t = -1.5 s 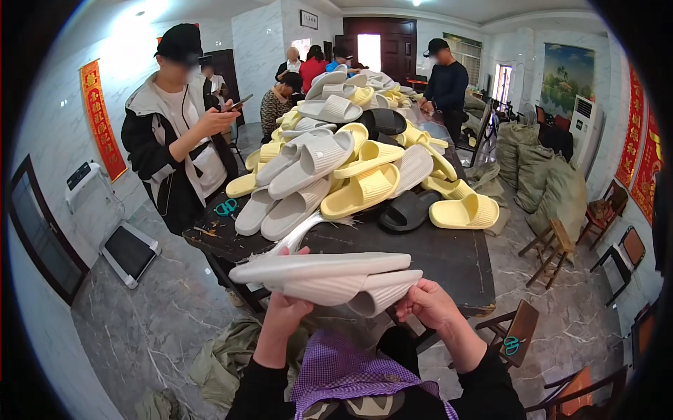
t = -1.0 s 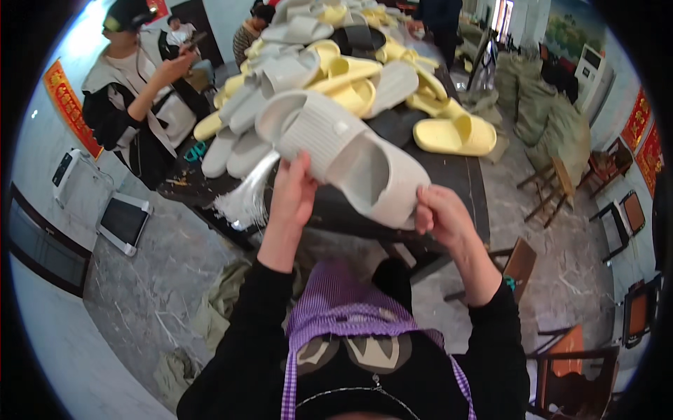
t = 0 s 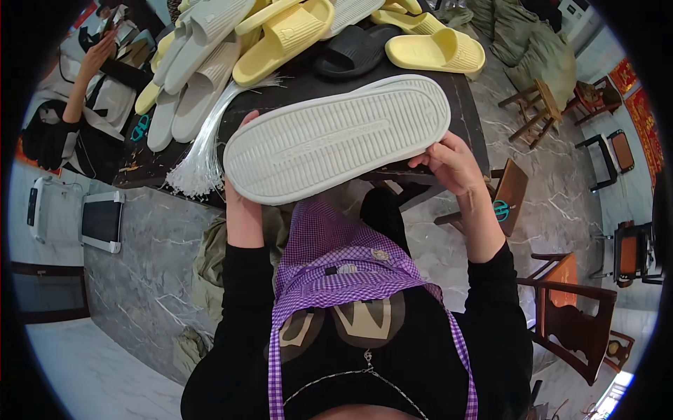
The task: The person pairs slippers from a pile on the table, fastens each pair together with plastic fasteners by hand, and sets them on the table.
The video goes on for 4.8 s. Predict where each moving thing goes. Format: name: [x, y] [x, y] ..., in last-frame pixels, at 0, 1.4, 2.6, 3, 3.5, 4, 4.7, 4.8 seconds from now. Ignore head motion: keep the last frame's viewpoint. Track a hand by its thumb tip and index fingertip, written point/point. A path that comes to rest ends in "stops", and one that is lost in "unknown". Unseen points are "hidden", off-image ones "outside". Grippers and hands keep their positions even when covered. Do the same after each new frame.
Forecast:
light gray ribbed slipper: [328, 143] [237, 135] [293, 73] [363, 107] [379, 120] stops
light gray ribbed slipper: [423, 97] [398, 117] [465, 85] [491, 121] [334, 93] [313, 125] [300, 119] [300, 119]
left hand: [238, 137]/[254, 115] [145, 166]/[152, 148] outside [401, 55]/[387, 43] [266, 144]/[264, 135] [181, 156]/[180, 155] [183, 148]/[183, 148] [178, 149]/[177, 148]
right hand: [432, 145]/[415, 133] [455, 138]/[446, 127] [533, 96]/[533, 98] [536, 88]/[532, 85] outside [298, 64]/[310, 55] [400, 99]/[398, 88] [403, 101]/[399, 84]

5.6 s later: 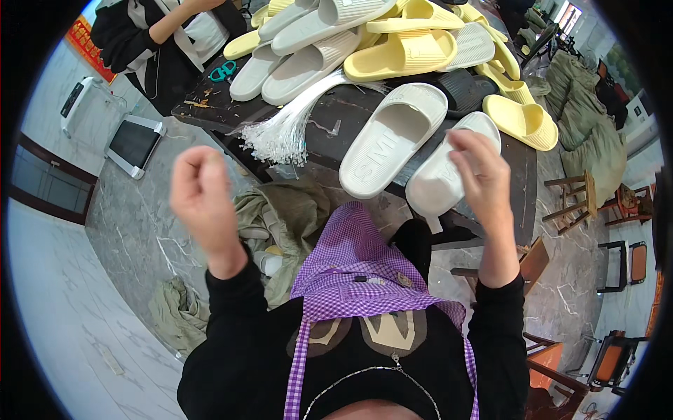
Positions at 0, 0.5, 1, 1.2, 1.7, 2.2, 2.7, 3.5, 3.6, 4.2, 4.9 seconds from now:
thin clear plastic fastener: hidden [385, 204] [409, 205] [418, 205] [420, 226] [438, 191] hidden hidden hidden [465, 121] [464, 120]
left hand: [212, 156]/[214, 154] [375, 218]/[375, 216] [415, 185]/[416, 190] [429, 183]/[431, 188] [439, 189]/[438, 193] [438, 174]/[433, 178] [467, 151]/[472, 149] [470, 154]/[472, 155] [467, 158]/[470, 159] [455, 135]/[460, 122] [440, 120]/[444, 115]
right hand: [454, 156]/[451, 134] [403, 163]/[385, 180] [421, 186]/[407, 206] [429, 191]/[416, 211] [426, 211]/[414, 230] [502, 183]/[486, 181] [486, 129]/[481, 133] [468, 120]/[468, 119] [474, 121]/[473, 120] [473, 123]/[472, 123] [475, 114]/[471, 113]

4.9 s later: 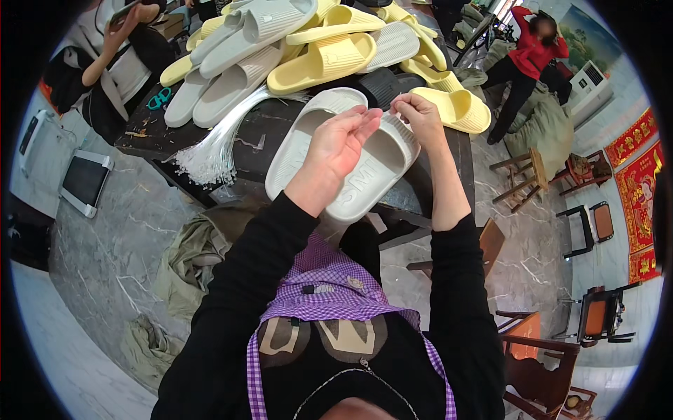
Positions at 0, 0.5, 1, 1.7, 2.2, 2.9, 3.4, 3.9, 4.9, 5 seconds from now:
light gray ribbed slipper: [373, 168] [376, 181] [365, 183] [355, 178] [357, 183] [354, 182] [360, 185] [363, 185] [366, 192] [365, 192]
light gray ribbed slipper: [303, 139] [303, 139] [303, 139] [324, 124] [329, 132] [341, 125] [345, 133] [337, 157] stops
thin clear plastic fastener: [387, 111] [380, 112] [346, 147] hidden hidden [359, 103] [369, 108] [372, 110] [377, 114] [376, 114]
left hand: [358, 113]/[364, 108] [379, 136]/[380, 143] [324, 147]/[326, 152] [334, 123]/[336, 123] [362, 117]/[364, 114] [360, 120]/[368, 111] [340, 135]/[349, 126] [368, 112]/[363, 108] [371, 114]/[369, 114] [371, 114]/[368, 114]
right hand: [398, 104]/[394, 103] [402, 109]/[397, 110] [379, 110]/[378, 113] [356, 99]/[357, 104] [361, 108]/[362, 112] [356, 106]/[357, 110] [369, 105]/[368, 107] [374, 105]/[371, 106] [384, 115]/[384, 117] [384, 115]/[384, 117]

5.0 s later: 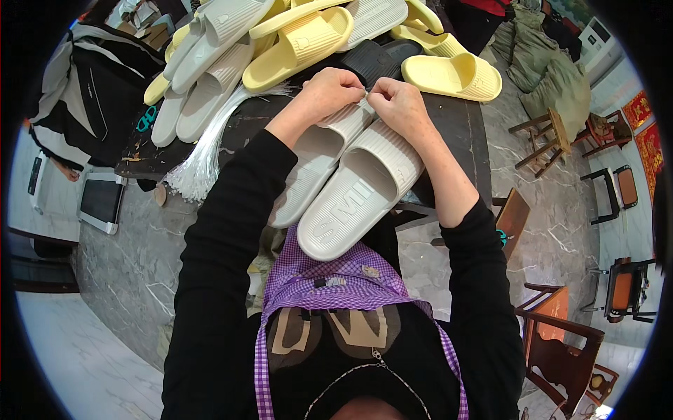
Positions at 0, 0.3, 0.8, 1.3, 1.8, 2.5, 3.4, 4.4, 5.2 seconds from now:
light gray ribbed slipper: [360, 189] [360, 189] [360, 190] [361, 189] [364, 194] [369, 189] outside outside outside
light gray ribbed slipper: [319, 160] [319, 160] [319, 160] [317, 161] [316, 170] [315, 167] outside outside outside
gray ribbed slipper: [221, 36] [221, 36] [221, 36] [221, 36] [221, 36] [221, 36] hidden [217, 41] [207, 64]
left hand: [360, 95]/[358, 95] [358, 94]/[355, 95] [360, 96]/[358, 97] [362, 98]/[361, 97] [363, 99]/[366, 101] [294, 126]/[281, 109] outside [240, 44]/[238, 46] [215, 72]/[215, 73]
right hand: [374, 95]/[375, 97] [375, 95]/[376, 97] [373, 95]/[373, 95] [372, 95]/[372, 100] [371, 98]/[372, 104] [440, 109]/[438, 108] outside outside outside

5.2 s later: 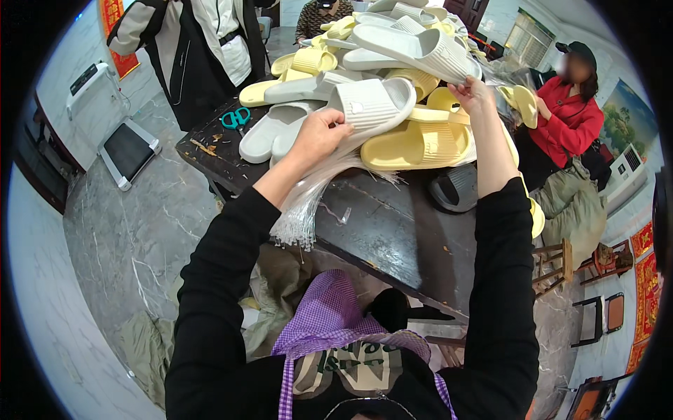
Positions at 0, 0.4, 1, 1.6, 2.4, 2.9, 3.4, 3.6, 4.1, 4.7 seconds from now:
light gray ribbed slipper: [415, 52] [410, 60] [399, 85] stops
gray ribbed slipper: [349, 118] [337, 112] [320, 130] stops
left hand: [349, 128]/[344, 128] [329, 126]/[327, 121] [458, 206]/[490, 88] [288, 245]/[315, 41] [432, 130]/[425, 85] [407, 123]/[407, 116] [247, 321]/[245, 323] [256, 309]/[255, 304] [400, 228]/[407, 182] [399, 214]/[398, 190]
right hand: [464, 76]/[462, 76] [462, 83]/[460, 84] [476, 240]/[481, 221] [487, 299]/[493, 288] [487, 288]/[496, 275] [482, 282]/[490, 269] [416, 312]/[419, 296] [390, 313]/[398, 289] [455, 103]/[477, 103] [448, 139]/[457, 129]

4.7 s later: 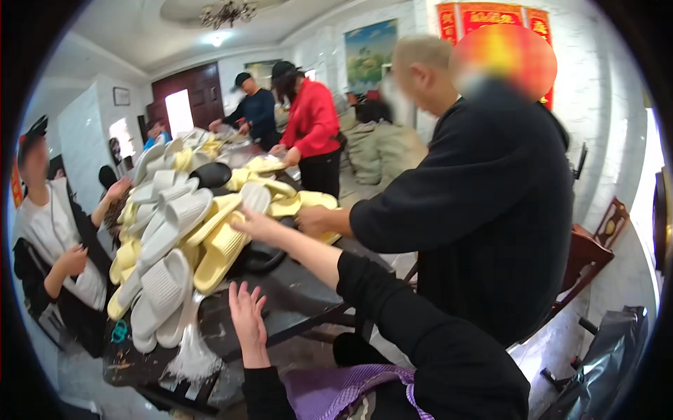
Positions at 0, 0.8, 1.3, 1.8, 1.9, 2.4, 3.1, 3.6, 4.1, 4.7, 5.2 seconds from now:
left hand: [243, 293]/[235, 281] [263, 295]/[260, 285] [263, 302]/[260, 292] stops
right hand: [231, 224]/[236, 210] [289, 254]/[258, 206] [316, 258]/[267, 201] [316, 255]/[274, 218] [304, 283]/[279, 267] [321, 284]/[313, 278] [326, 283]/[318, 279] stops

